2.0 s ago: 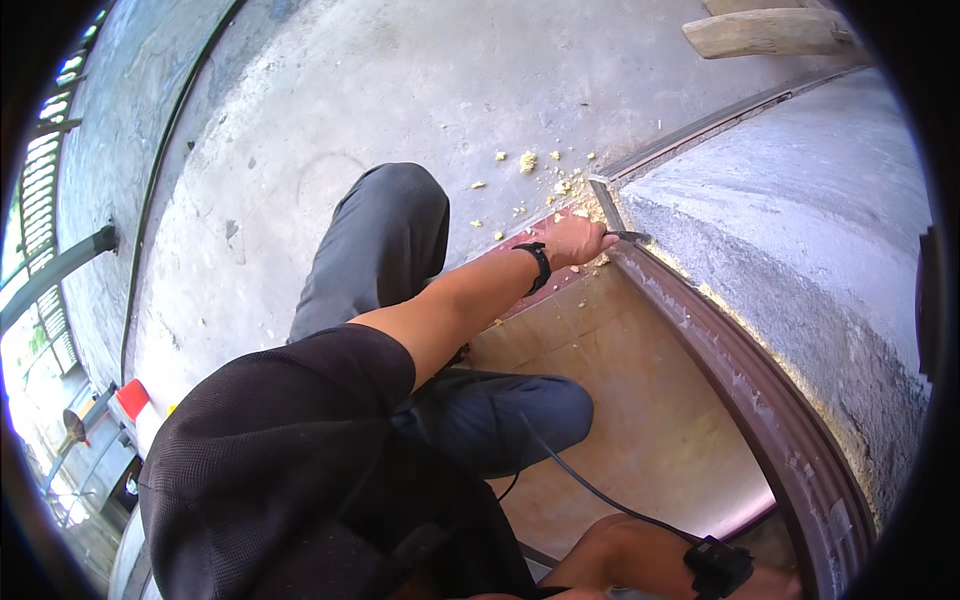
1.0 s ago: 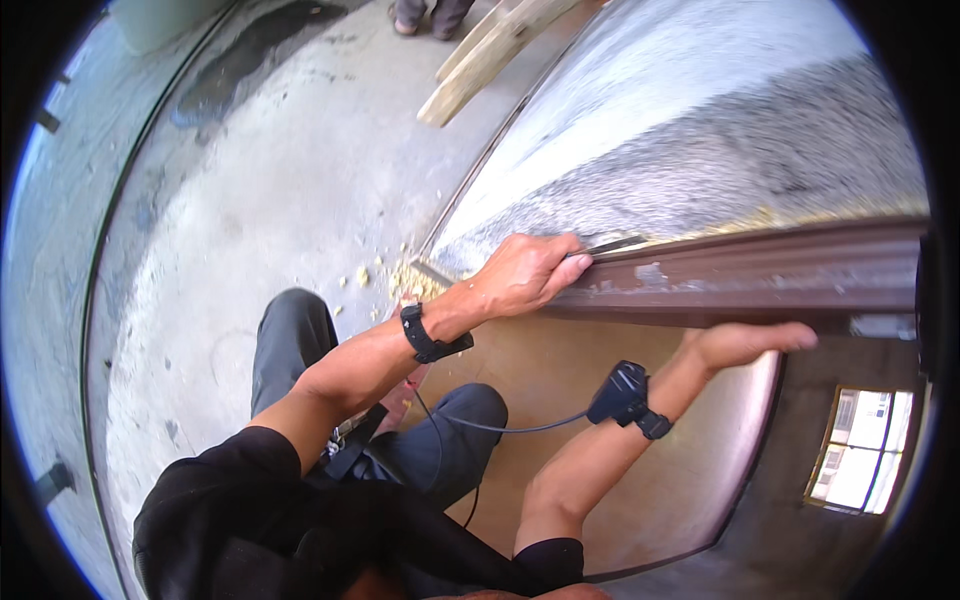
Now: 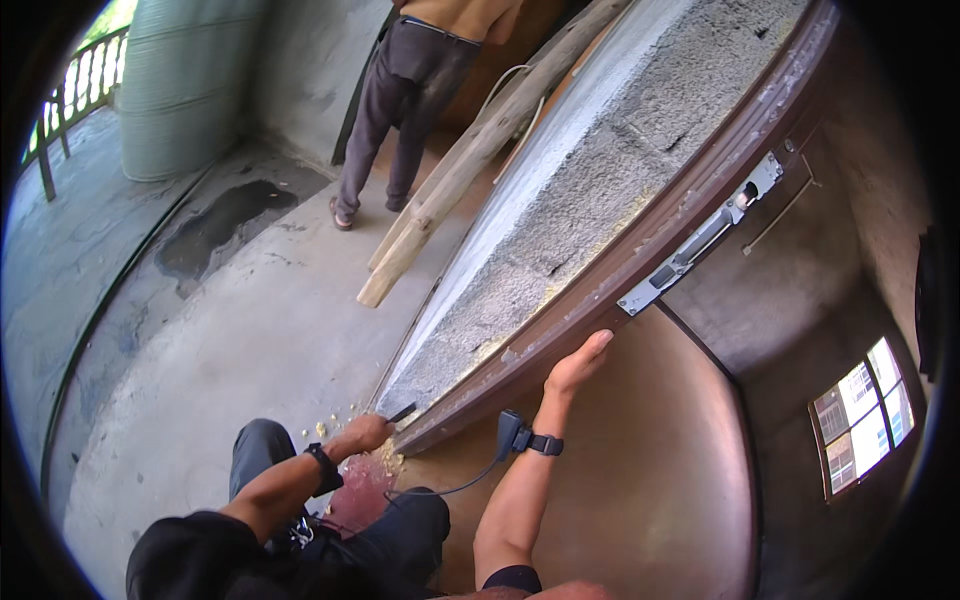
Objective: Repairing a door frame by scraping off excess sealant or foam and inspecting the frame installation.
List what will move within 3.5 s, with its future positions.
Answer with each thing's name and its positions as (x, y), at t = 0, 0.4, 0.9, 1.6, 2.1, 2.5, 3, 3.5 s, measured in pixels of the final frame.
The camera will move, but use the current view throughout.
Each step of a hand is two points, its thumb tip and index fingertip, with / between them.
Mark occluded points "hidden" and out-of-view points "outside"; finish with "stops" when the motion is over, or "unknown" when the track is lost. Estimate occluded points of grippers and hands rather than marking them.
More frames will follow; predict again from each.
blue-handled scraper: (398, 417) hidden hidden (514, 338) (374, 432) (515, 311) (433, 389) (409, 426)
left hand: (395, 417)/(386, 424) (591, 204)/(578, 201) (399, 399)/(396, 395) (502, 360)/(502, 351) (376, 431)/(368, 428) (495, 323)/(486, 320) (421, 402)/(416, 399) (398, 442)/(395, 443)
right hand: (609, 327)/(603, 310) (601, 322)/(599, 305) (600, 317)/(577, 311) (604, 327)/(595, 310) (600, 330)/(596, 307) (613, 317)/(604, 301) (627, 328)/(625, 321) (629, 335)/(635, 331)

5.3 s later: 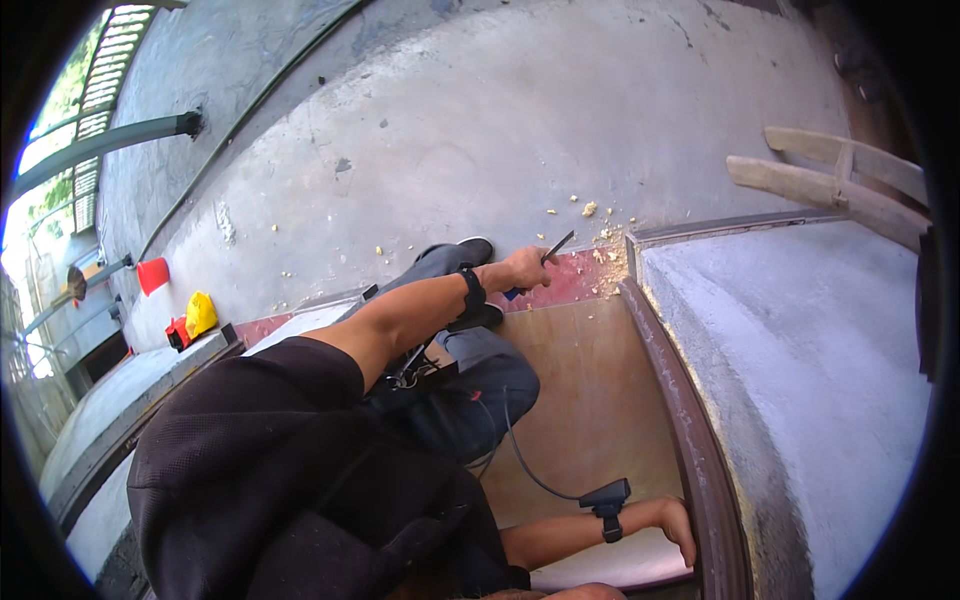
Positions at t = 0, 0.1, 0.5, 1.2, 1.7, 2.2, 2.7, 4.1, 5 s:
blue-handled scraper: (546, 256) (554, 246) (449, 183) (336, 164) outside outside outside hidden hidden
left hand: (548, 272)/(549, 264) (552, 263)/(546, 263) (444, 204)/(454, 196) (338, 182)/(346, 188) outside outside outside unknown

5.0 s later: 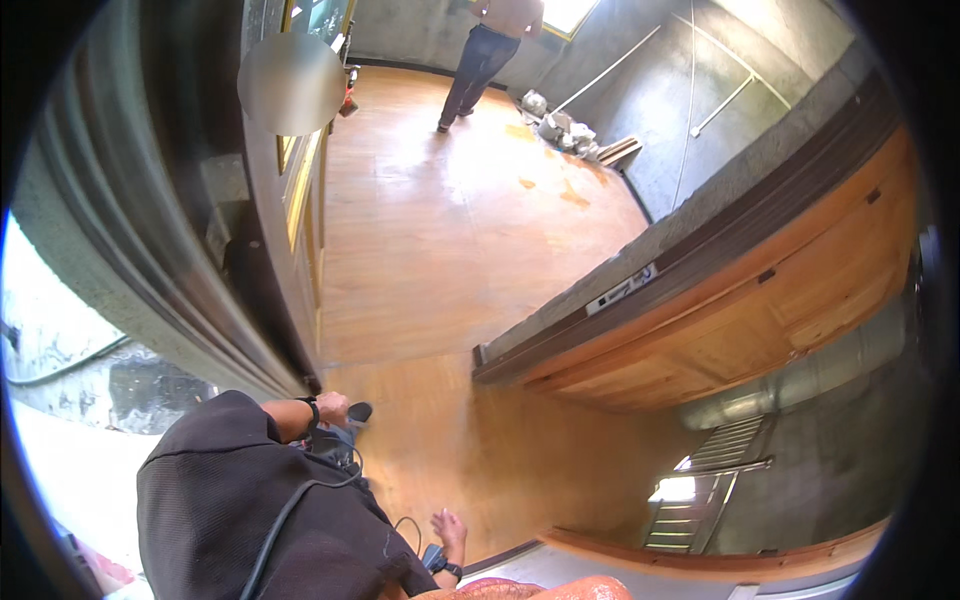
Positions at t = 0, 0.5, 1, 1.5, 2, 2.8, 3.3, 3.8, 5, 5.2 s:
blue-handled scraper: (379, 425) (468, 399) (501, 340) (526, 345) (517, 353) (501, 367) (501, 354) (506, 320) (745, 235) (705, 261)
left hand: (344, 422)/(337, 420) (463, 394)/(447, 400) (498, 334)/(486, 349) (525, 343)/(511, 353) (529, 332)/(517, 335) (510, 361)/(498, 358) (503, 346)/(492, 347) (507, 314)/(506, 330) (738, 234)/(731, 251) (699, 258)/(689, 273)
right hand: (445, 506)/(440, 506) (463, 423)/(459, 427) (485, 345)/(474, 357) (513, 354)/(507, 358) (515, 342)/(507, 344) (507, 365)/(500, 364) (501, 349)/(496, 348) (513, 328)/(504, 328) (426, 377)/(422, 378) (428, 378)/(424, 379)

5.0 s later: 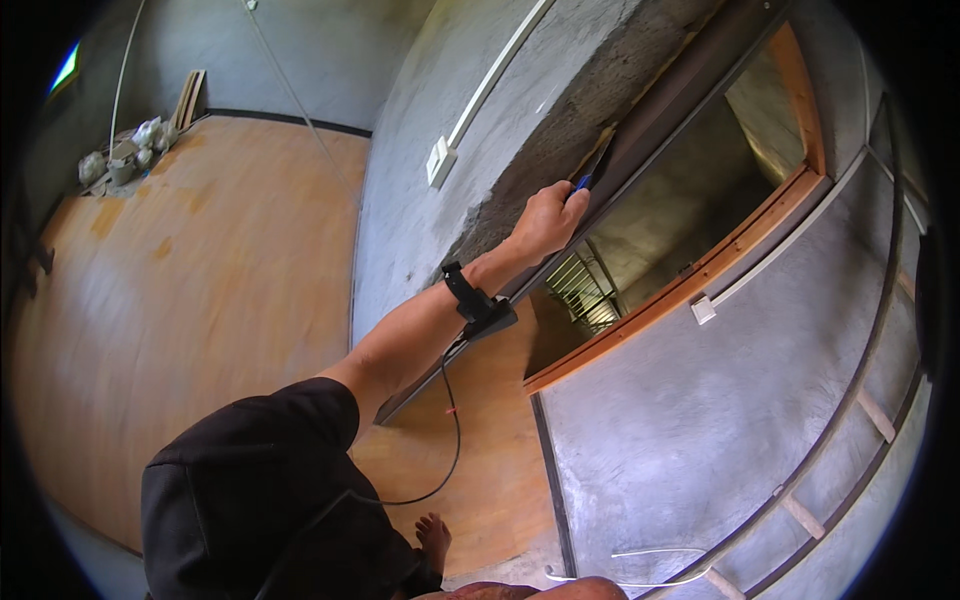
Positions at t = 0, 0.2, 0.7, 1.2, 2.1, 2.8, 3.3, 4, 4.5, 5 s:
blue-handled scraper: (585, 180) (541, 232) (465, 317) (402, 343) (376, 337) (374, 342) (370, 334) (378, 342) (392, 360) (609, 166)
small yellow foam strip: (597, 137) (597, 137) (597, 137) (597, 137) (519, 231) (639, 150) (631, 161) hidden hidden hidden
left hand: (583, 192)/(575, 207) (539, 241)/(531, 256) (461, 325)/(451, 329) (397, 348)/(393, 349) (370, 340)/(367, 341) (366, 346)/(364, 346) (364, 337)/(361, 340) (371, 346)/(364, 349) (381, 363)/(395, 353) (566, 181)/(604, 142)
right hand: (435, 512)/(428, 511) (437, 511)/(429, 510) (436, 509)/(429, 510) (500, 305)/(508, 303) (530, 247)/(540, 242) (627, 140)/(636, 137) (616, 159)/(630, 144) (600, 170)/(602, 171) (593, 403)/(631, 388) (577, 341)/(602, 327)

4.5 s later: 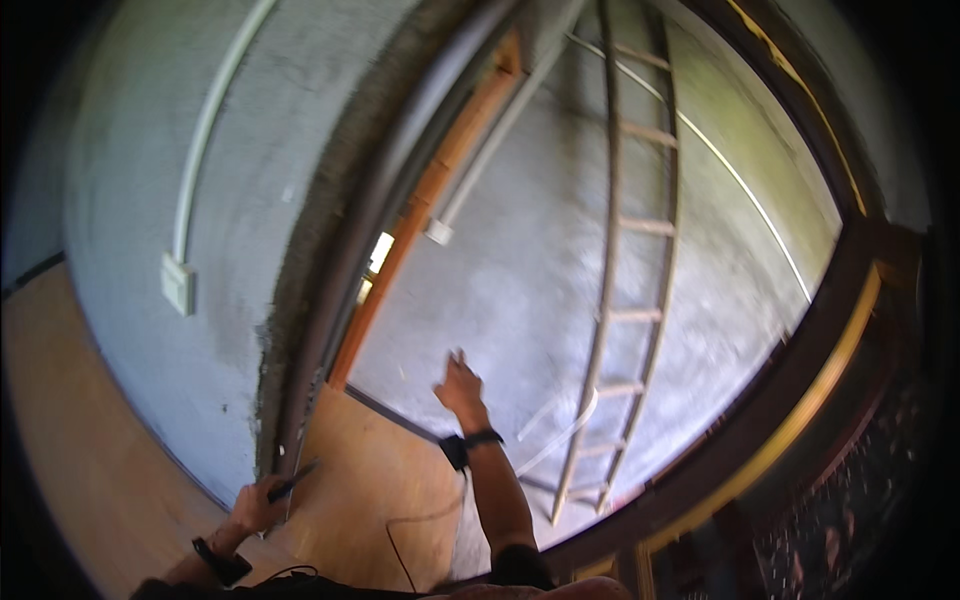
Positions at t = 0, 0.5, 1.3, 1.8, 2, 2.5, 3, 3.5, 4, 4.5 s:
blue-handled scraper: (288, 483) (417, 251) outside outside outside hidden hidden hidden outside outside
left hand: (285, 494)/(283, 475) (384, 283)/(406, 231) outside outside outside outside outside outside outside outside
right hand: (437, 378)/(453, 346) (402, 353)/(405, 324) (329, 266)/(341, 235) (316, 276)/(327, 244) (319, 272)/(333, 239) (321, 275)/(335, 251) (329, 270)/(336, 250) (340, 271)/(345, 252) (347, 277)/(348, 260) (353, 282)/(351, 267)

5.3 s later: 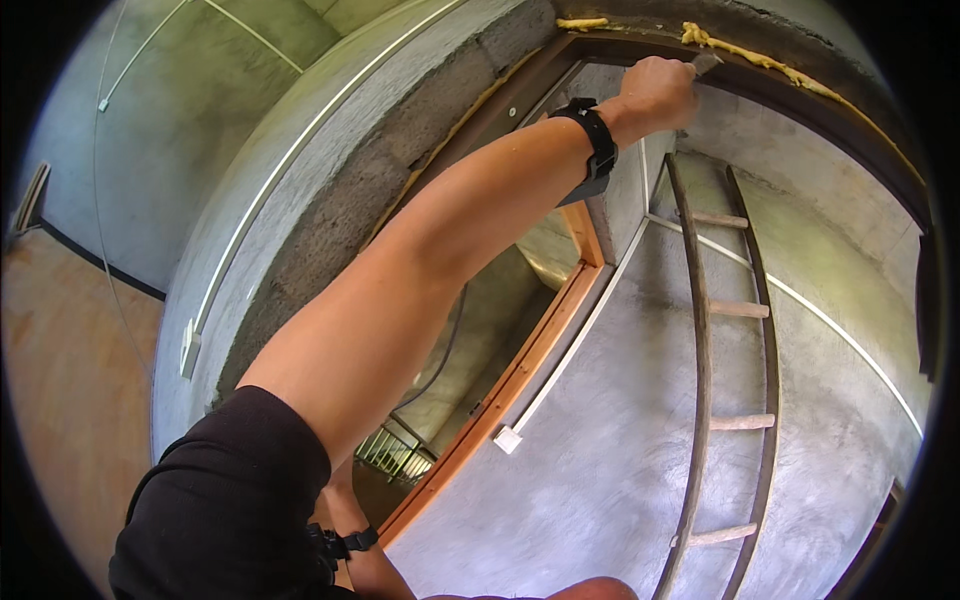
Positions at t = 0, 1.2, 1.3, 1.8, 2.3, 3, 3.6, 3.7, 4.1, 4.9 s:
blue-handled scraper: (699, 66) (575, 37) (575, 39) (585, 27) (573, 29) (554, 32) (621, 50) (611, 42) hidden hidden
left hand: (689, 97)/(692, 79) (569, 46)/(555, 41) (570, 45)/(556, 39) (564, 30)/(561, 25) (551, 230)/(550, 222) (553, 52)/(545, 47) (614, 60)/(607, 54) (614, 58)/(607, 54) (615, 76)/(612, 70) (679, 82)/(672, 75)
right hand: (309, 417)/(324, 394) (279, 437)/(298, 425) (279, 436)/(299, 422) (277, 434)/(299, 415) (379, 497)/(340, 452) (316, 410)/(352, 385) (292, 404)/(319, 393) (289, 407)/(315, 399) (307, 440)/(336, 414) outside

